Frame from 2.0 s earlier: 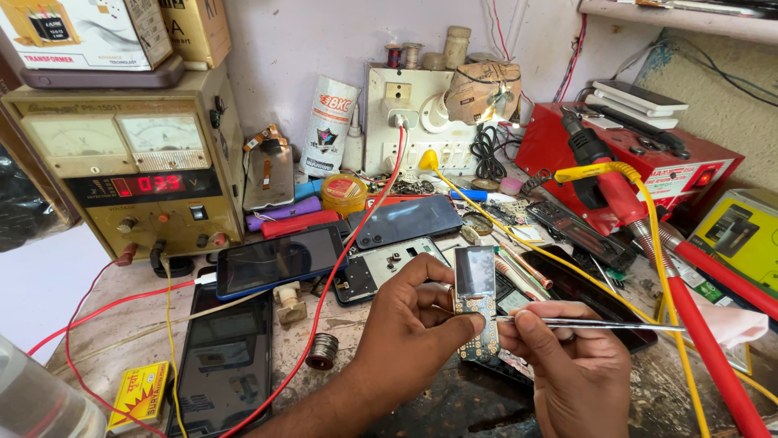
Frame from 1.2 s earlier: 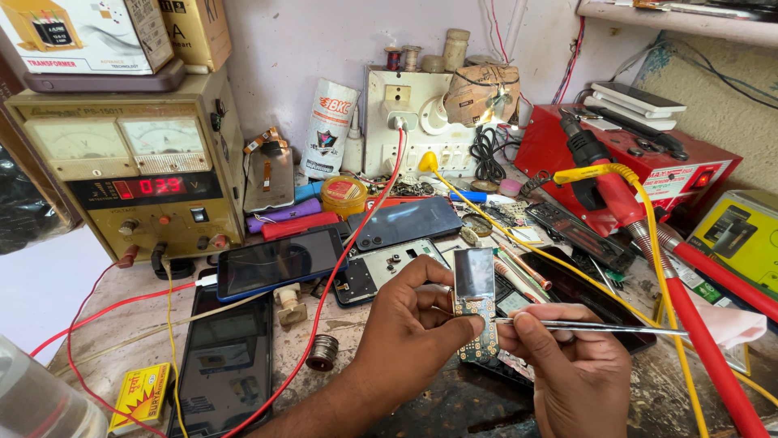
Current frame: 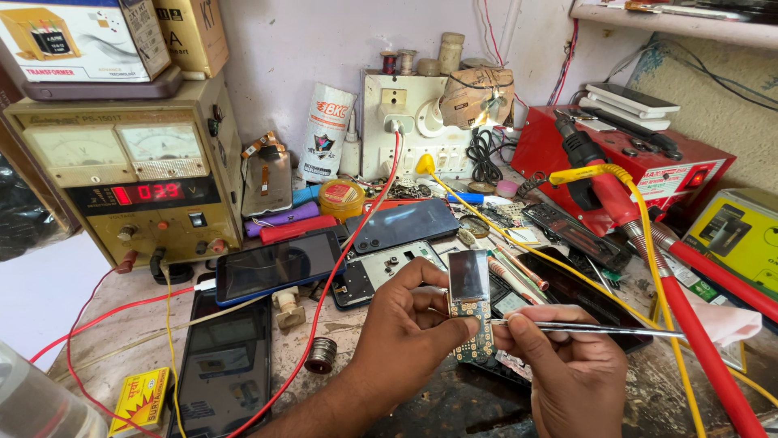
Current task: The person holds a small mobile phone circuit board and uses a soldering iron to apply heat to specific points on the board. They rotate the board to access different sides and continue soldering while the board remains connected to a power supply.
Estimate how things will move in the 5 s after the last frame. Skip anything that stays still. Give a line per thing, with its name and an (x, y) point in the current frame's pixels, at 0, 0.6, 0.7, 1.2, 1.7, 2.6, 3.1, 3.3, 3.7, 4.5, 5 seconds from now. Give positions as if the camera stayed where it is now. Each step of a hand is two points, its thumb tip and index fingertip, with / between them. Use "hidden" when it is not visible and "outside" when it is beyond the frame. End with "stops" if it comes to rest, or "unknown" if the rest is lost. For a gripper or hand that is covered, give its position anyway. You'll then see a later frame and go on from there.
right hand: (523, 322)/(526, 313) (520, 324)/(523, 315) (520, 324)/(523, 315) (520, 324)/(524, 318) (519, 324)/(522, 317) (519, 324)/(525, 316) (519, 324)/(525, 317) (519, 325)/(524, 318) (539, 321)/(534, 316) (541, 339)/(537, 329) (563, 312)/(549, 314)

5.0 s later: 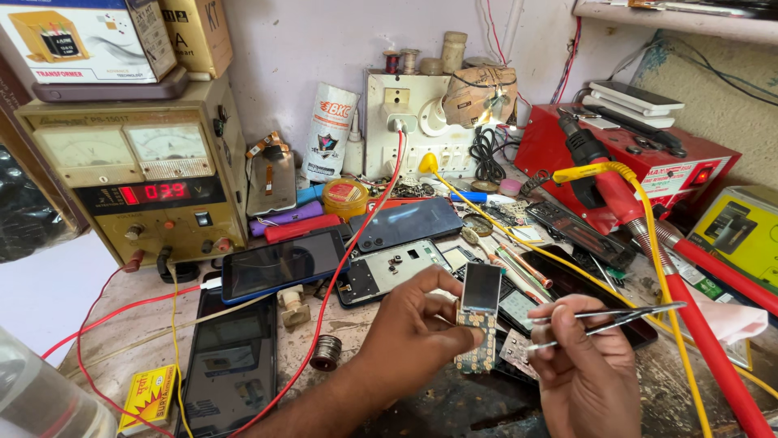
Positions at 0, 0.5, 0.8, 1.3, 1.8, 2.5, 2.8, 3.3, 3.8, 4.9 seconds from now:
small phone circuit board with screen: (478, 320) (469, 309) (467, 306) (465, 304) (466, 306) (465, 305) (467, 305) (466, 305) (467, 306) (464, 299)
metal tweezers: (604, 319) (610, 327) (607, 317) (599, 322) (593, 320) (602, 324) (595, 329) (593, 322) (591, 319) (583, 327)
left hand: (481, 338)/(470, 305) (474, 328)/(461, 294) (470, 327)/(457, 291) (467, 327)/(456, 293) (469, 328)/(458, 293) (467, 327)/(456, 292) (468, 328)/(457, 294) (468, 326)/(457, 292) (468, 328)/(459, 293) (466, 320)/(453, 289)
right hand: (567, 310)/(553, 312) (555, 311)/(559, 291) (562, 310)/(554, 293) (587, 307)/(548, 313) (582, 310)/(550, 311) (603, 312)/(565, 336) (596, 312)/(555, 322) (592, 311)/(553, 320) (588, 311)/(549, 320) (537, 325)/(536, 307)

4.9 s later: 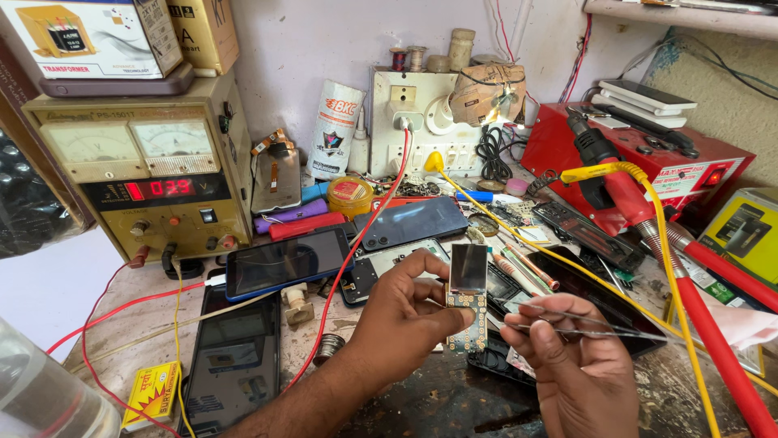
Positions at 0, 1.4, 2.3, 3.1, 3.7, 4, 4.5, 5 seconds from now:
small phone circuit board with screen: (468, 298) (474, 303) (477, 305) (477, 306) (477, 304) (452, 292) stops
metal tweezers: (590, 328) (590, 338) (595, 338) (596, 340) (592, 336) (584, 311) (511, 265) hidden
left hand: (469, 320)/(457, 287) (478, 322)/(463, 284) (481, 324)/(463, 286) (481, 325)/(465, 289) (477, 324)/(463, 287) (457, 308)/(445, 268) (452, 301)/(448, 271) (449, 295)/(450, 269)
right hand: (543, 325)/(541, 307) (536, 326)/(540, 322) (539, 328)/(552, 325) (537, 330)/(554, 324) (537, 326)/(546, 319) (576, 297)/(543, 299) (503, 275)/(514, 258) (470, 291)/(461, 275)

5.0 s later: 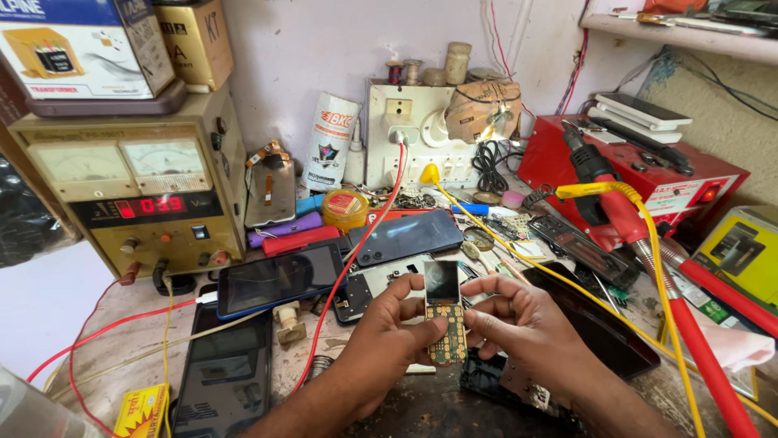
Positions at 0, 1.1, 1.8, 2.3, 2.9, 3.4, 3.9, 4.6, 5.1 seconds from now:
small phone circuit board with screen: (444, 311) (463, 327) (458, 312) (443, 300) (447, 296) (449, 298) stops
silvery keypad dome sheet: (523, 383) (523, 383) (519, 379) (517, 376) (488, 332) (467, 327) stops
left hand: (445, 320)/(447, 292) (455, 334)/(459, 296) (465, 337)/(462, 302) (442, 310)/(452, 289) (444, 316)/(458, 290) (452, 330)/(464, 294) (448, 326)/(463, 291) (452, 320)/(465, 295) (451, 318)/(465, 297)
right hand: (466, 315)/(457, 297) (470, 307)/(473, 282) (476, 354)/(480, 296) (522, 381)/(507, 336) (495, 325)/(485, 293) (479, 310)/(494, 301) stops

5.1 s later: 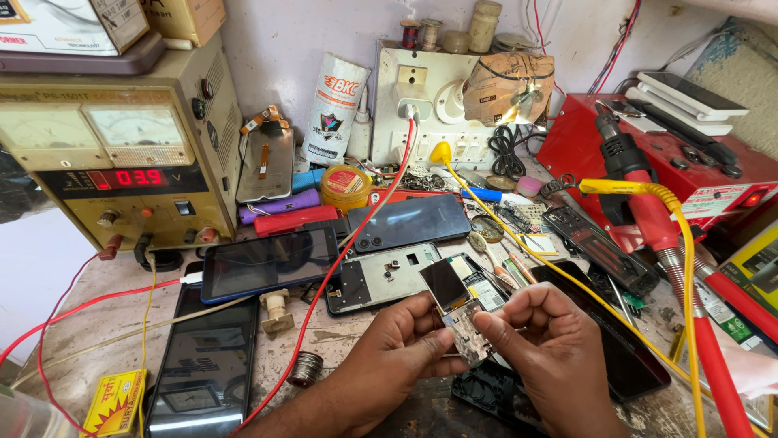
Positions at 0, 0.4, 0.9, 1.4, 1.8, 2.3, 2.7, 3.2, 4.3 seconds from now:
small phone circuit board with screen: (455, 310) (456, 310) (452, 309) (458, 316) (460, 320) (450, 313) (439, 303) stops
silvery keypad dome sheet: (468, 335) (470, 335) (465, 336) (468, 341) (471, 347) (464, 339) (453, 330) stops
left hand: (452, 332)/(470, 308) (452, 333)/(469, 313) (449, 333)/(469, 312) (453, 338)/(472, 313) (457, 341)/(478, 312) (456, 329)/(465, 319) (446, 319)/(457, 307) (443, 314)/(454, 302) (447, 317)/(456, 311)
right hand: (486, 322)/(504, 313) (486, 322)/(505, 314) (481, 329)/(495, 314) (481, 325)/(478, 310) (479, 324)/(477, 316) (494, 309)/(473, 308) (480, 338)/(473, 315) (468, 344)/(471, 318) (474, 336)/(473, 336)

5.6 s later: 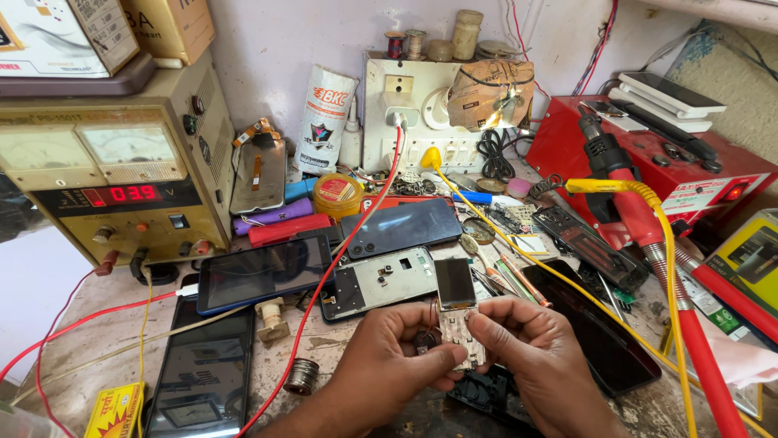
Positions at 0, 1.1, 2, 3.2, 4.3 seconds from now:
small phone circuit board with screen: (458, 313) (469, 290) (470, 287) (460, 296) (463, 300)
silvery keypad dome sheet: (462, 338) (468, 315) (468, 311) (460, 322) (463, 325)
left hand: (464, 352)/(468, 335) (420, 296)/(410, 257) (440, 334)/(447, 300) (450, 334)/(441, 335) (456, 342)/(446, 343)
right hand: (478, 322)/(468, 318) (488, 328)/(486, 297) (490, 326)/(488, 293) (487, 338)/(480, 301) (485, 327)/(478, 313)

